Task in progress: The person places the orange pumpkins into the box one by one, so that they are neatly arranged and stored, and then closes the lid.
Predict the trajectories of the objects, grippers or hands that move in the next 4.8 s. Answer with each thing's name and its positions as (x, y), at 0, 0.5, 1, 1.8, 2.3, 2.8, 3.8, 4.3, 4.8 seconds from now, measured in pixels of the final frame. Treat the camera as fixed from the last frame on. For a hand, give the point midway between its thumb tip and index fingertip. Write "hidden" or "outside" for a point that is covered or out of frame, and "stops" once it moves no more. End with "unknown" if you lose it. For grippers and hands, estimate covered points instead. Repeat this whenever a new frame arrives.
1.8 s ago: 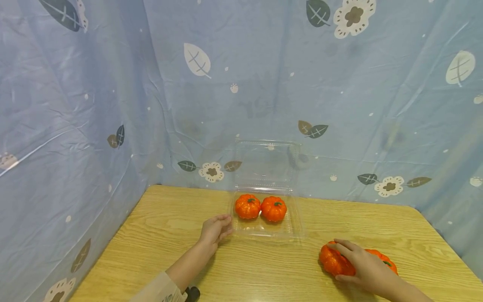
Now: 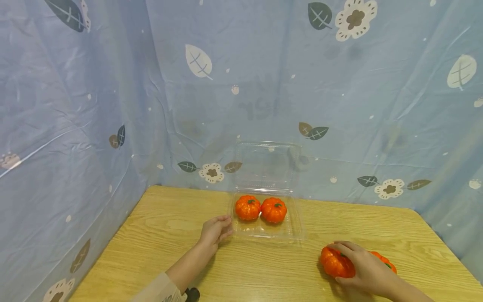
orange pumpkin: (338, 262) (328, 255) (320, 250) (317, 234) (299, 228) (283, 225) (257, 221) (253, 221) (251, 222)
right hand: (333, 265) (322, 257) (316, 252) (312, 237) (296, 230) (280, 226) (253, 217) (251, 213) (250, 214)

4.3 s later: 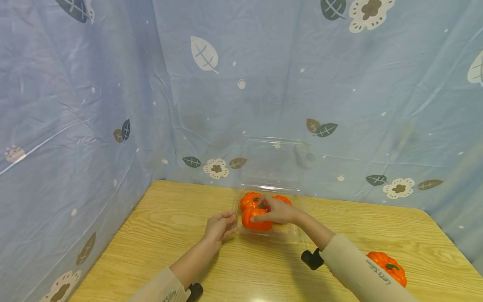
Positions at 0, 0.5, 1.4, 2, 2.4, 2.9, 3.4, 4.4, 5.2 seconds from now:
right hand: (256, 211) (255, 212) (258, 210) (256, 212) (260, 213) (264, 220) (278, 225) (315, 237) (359, 263)

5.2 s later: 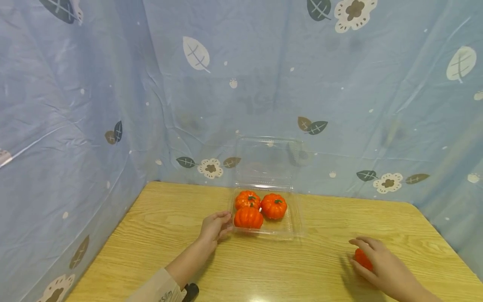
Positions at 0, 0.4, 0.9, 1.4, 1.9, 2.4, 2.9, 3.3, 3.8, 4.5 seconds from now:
orange pumpkin: (370, 262) (371, 263) (372, 264) (372, 264) (372, 263) (373, 262) (374, 259) (373, 255) (363, 249) (332, 228)
right hand: (350, 256) (363, 263) (367, 267) (368, 271) (367, 269) (372, 270) (374, 264) (373, 260) (361, 254) (330, 232)

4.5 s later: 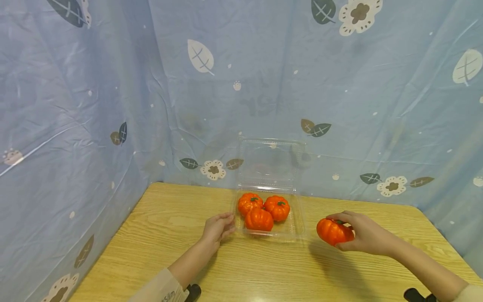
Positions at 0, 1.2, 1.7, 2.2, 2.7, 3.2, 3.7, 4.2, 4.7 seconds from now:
orange pumpkin: (335, 232) (287, 215) (284, 221) (284, 221) (286, 223) stops
left hand: (234, 218) (234, 218) (234, 218) (234, 217) (234, 217) (234, 217) (235, 218) (232, 215) (227, 195)
right hand: (334, 235) (287, 219) (284, 223) (284, 222) (285, 223) (285, 224) (286, 219) (294, 212) (312, 193)

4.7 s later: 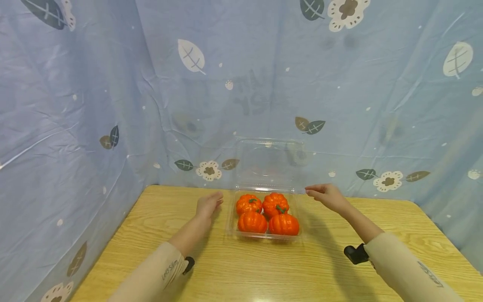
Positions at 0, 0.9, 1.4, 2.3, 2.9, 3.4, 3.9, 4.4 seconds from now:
clear plastic box with hinged lid: (266, 191) (266, 191) (267, 190) (265, 193) (265, 207) stops
left hand: (222, 195) (233, 165) (236, 154) (231, 157) (230, 191) (228, 212) (228, 220) (229, 222)
right hand: (308, 191) (306, 164) (306, 154) (322, 161) (310, 199) (307, 225) (304, 229) (306, 230)

